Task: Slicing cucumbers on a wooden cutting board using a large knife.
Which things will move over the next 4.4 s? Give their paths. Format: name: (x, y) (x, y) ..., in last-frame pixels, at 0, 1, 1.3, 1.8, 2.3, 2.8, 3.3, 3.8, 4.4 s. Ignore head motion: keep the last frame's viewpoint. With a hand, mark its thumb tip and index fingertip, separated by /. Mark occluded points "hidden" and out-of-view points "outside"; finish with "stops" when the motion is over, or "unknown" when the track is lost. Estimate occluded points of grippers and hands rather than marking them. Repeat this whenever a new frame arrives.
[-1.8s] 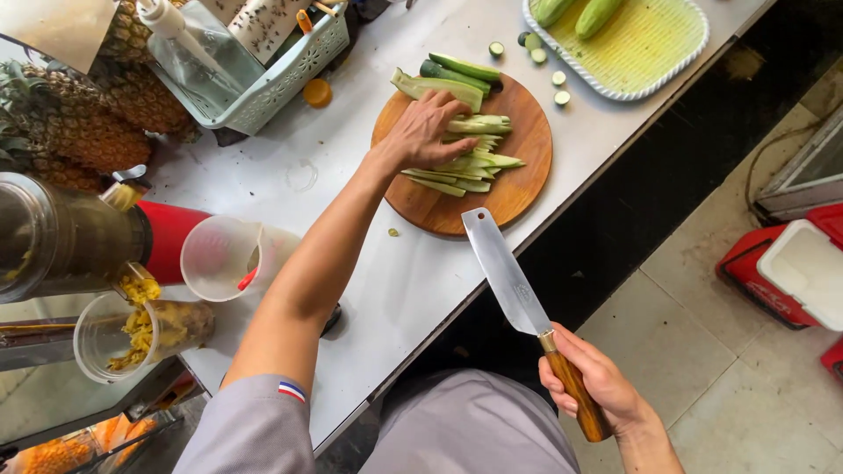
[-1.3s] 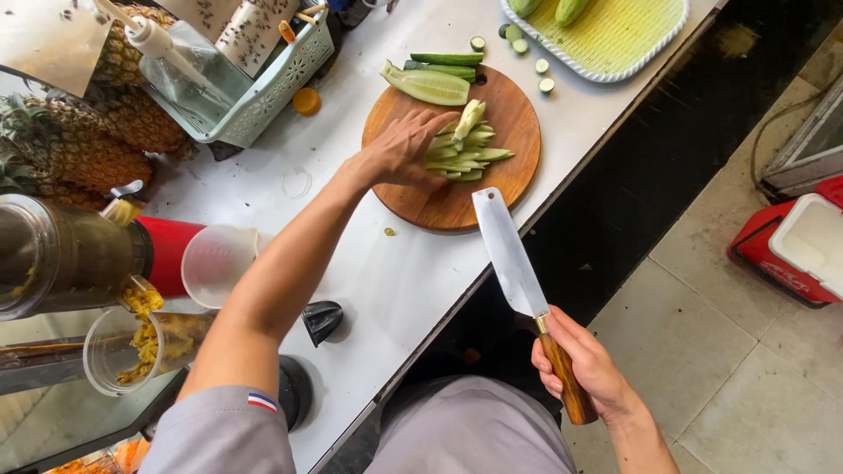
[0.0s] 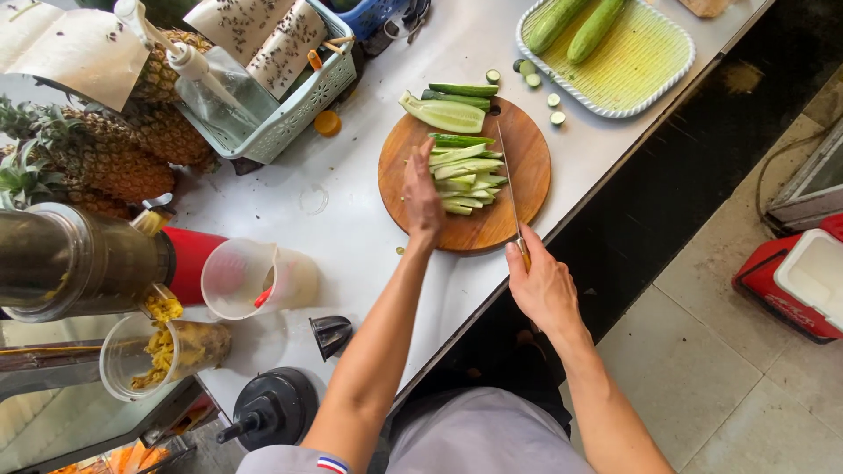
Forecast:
large knife with wooden handle: (514, 211) (521, 242) (540, 304) (532, 325) (483, 268) (608, 197) (787, 106) outside (688, 115)
bunch of cucumber strips: (465, 174) (453, 176) (461, 181) (471, 178) (459, 176) (561, 111) (649, 68) (643, 77) (643, 77)
long pale cucumber half: (444, 113) (444, 113) (444, 113) (444, 113) (444, 113) (444, 113) (444, 113) (444, 113) (443, 148)
left hand: (415, 156)/(430, 140) (429, 175)/(396, 139) (437, 223)/(458, 138) (461, 215)/(460, 146) (461, 209)/(450, 142) (582, 132)/(571, 54) (713, 67)/(688, 2) (658, 70)/(627, 31) (462, 156)/(417, 157)
right hand: (510, 243)/(524, 222) (521, 268)/(520, 252) (554, 325)/(534, 313) (559, 342)/(536, 343) (496, 273)/(486, 279) (631, 195)/(626, 223) (820, 102)/(820, 126) outside (727, 120)/(706, 141)

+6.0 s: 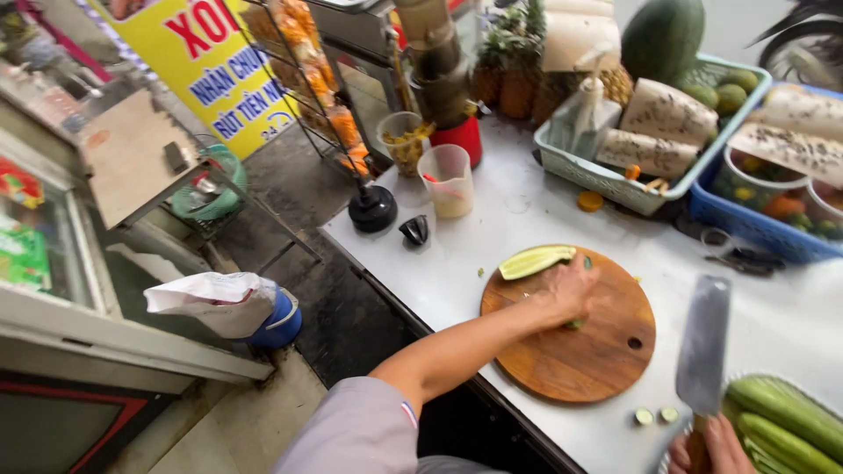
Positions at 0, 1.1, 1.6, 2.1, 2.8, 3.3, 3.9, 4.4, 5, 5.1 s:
large knife with wooden handle: (702, 375) (780, 463) (751, 448) (768, 399) (672, 345) (660, 338) (656, 333) (657, 334) (648, 348) (648, 348)
green cucumber half: (580, 290) (596, 344) hidden hidden (626, 341) (624, 336) stops
left hand: (601, 304)/(591, 279) (616, 344)/(643, 353) unknown
right hand: (713, 425)/(694, 399) outside/(750, 466) outside/(722, 453) (716, 437)/(740, 419) (658, 389)/(674, 376) (649, 376)/(661, 368) (649, 375)/(656, 365) (650, 375)/(658, 366) (640, 385)/(649, 375) (639, 385)/(649, 375)

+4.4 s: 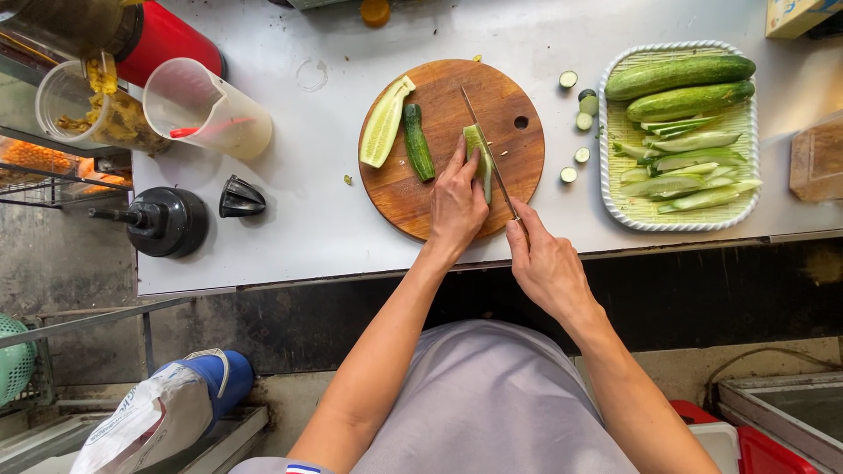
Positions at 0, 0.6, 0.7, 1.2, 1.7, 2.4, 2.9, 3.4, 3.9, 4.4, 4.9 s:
large knife with wooden handle: (494, 171) (496, 190) (496, 189) (487, 173) (490, 187) (481, 180) stops
left hand: (476, 180)/(477, 145) (471, 187)/(477, 144) (471, 187)/(478, 145) (471, 184)/(472, 152) (469, 187)/(474, 153) (470, 185)/(471, 156) stops
right hand: (511, 223)/(514, 200) (509, 238)/(513, 213) (508, 238)/(512, 213) (501, 225)/(505, 202) (504, 237)/(508, 213) (498, 230)/(501, 209) (500, 224)/(504, 202) (496, 227)/(502, 209) stops

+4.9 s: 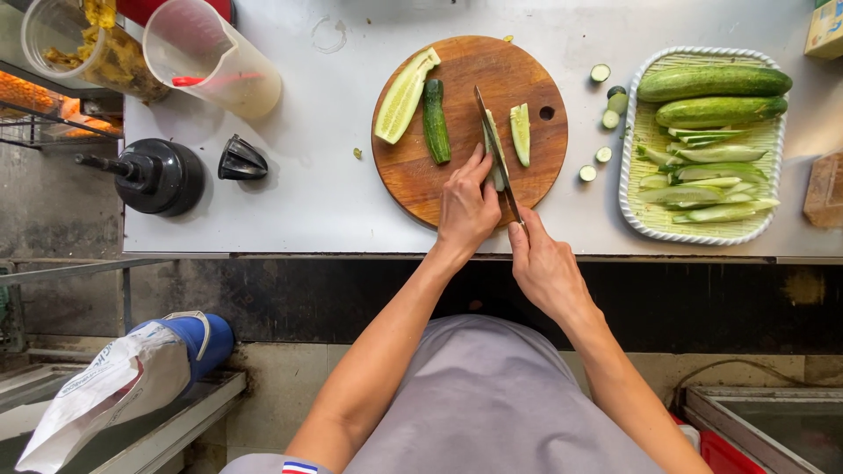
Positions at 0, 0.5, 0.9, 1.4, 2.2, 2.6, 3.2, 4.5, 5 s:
large knife with wooden handle: (503, 171) (500, 182) (497, 175) (497, 179) (498, 182) (492, 199) (497, 187) (491, 175) (485, 185)
dark green cucumber half: (436, 121) (436, 121) (436, 121) (436, 121) (436, 121) (431, 117) (464, 170) (471, 162) (470, 159)
green cucumber half: (493, 150) (489, 153) (490, 157) (484, 157) (473, 160) hidden hidden hidden hidden
left hand: (485, 181)/(486, 150) (483, 176)/(487, 151) (483, 181)/(485, 154) (479, 177)/(480, 165) (474, 175)/(476, 165) (446, 146)/(423, 115) (469, 180)/(455, 176) (469, 176)/(469, 151) (465, 175)/(468, 144)
right hand: (514, 225)/(517, 204) (512, 234)/(517, 215) (510, 230)/(514, 211) (511, 235)/(518, 216) (512, 230)/(513, 213) (513, 247)/(512, 227) (508, 240)/(512, 219) (503, 221)/(506, 201) (499, 237)/(504, 217)

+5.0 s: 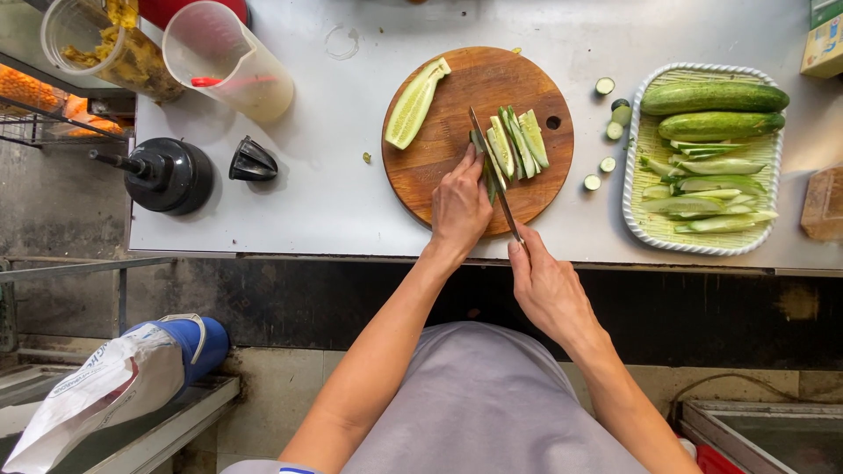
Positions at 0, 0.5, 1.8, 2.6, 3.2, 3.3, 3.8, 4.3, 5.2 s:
large knife with wooden handle: (501, 191) (500, 179) (496, 183) (498, 175) (494, 187) (494, 177) (496, 185) (497, 207) (493, 193)
right hand: (513, 243)/(517, 223) (514, 231)/(515, 212) (509, 232)/(510, 210) (513, 230)/(517, 209) (508, 240)/(510, 221) (505, 228)/(507, 210) (510, 238)/(514, 216) (508, 256)/(513, 233) (504, 248)/(511, 225)

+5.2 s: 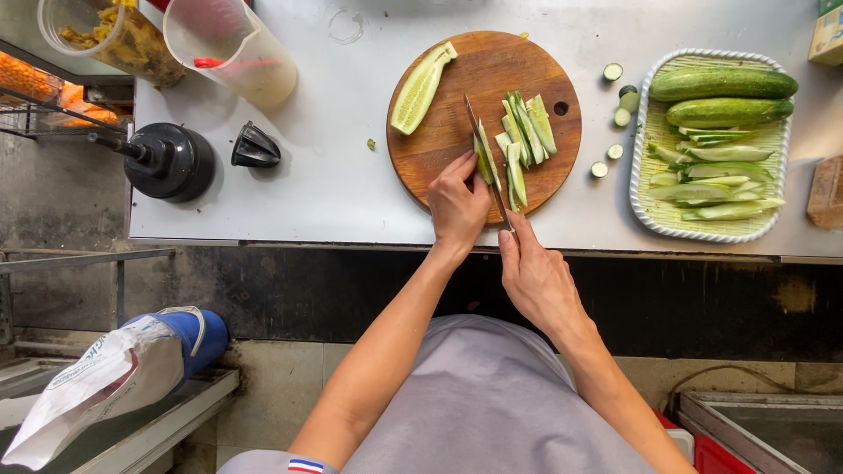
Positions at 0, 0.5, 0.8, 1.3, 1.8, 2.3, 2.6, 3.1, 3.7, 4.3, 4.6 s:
large knife with wooden handle: (494, 180) (502, 183) (521, 166) (524, 178) (515, 161) (573, 165) (580, 163) (521, 171) (478, 165) (492, 190) (482, 162)
long pale cucumber half: (421, 88) (421, 88) (421, 88) (447, 132) (446, 138) (448, 151) (448, 151) (450, 163) (461, 160) stops
left hand: (476, 172)/(477, 150) (467, 165)/(468, 146) (473, 145)/(469, 122) (422, 137)/(439, 102) (484, 168)/(478, 148) (529, 203)/(516, 205) (543, 156)/(534, 164) (446, 150)/(430, 128) (465, 165)/(462, 134) (465, 168)/(467, 139) (467, 172)/(465, 142)
right hand: (505, 236)/(512, 213) (516, 232)/(520, 214) (531, 223)/(533, 202) (529, 216)/(527, 204) (526, 211)/(531, 189) (571, 203)/(575, 186) (580, 203)/(582, 185) (534, 228)/(537, 200) (495, 217)/(499, 193) (504, 236)/(508, 215) (497, 209)/(496, 191)

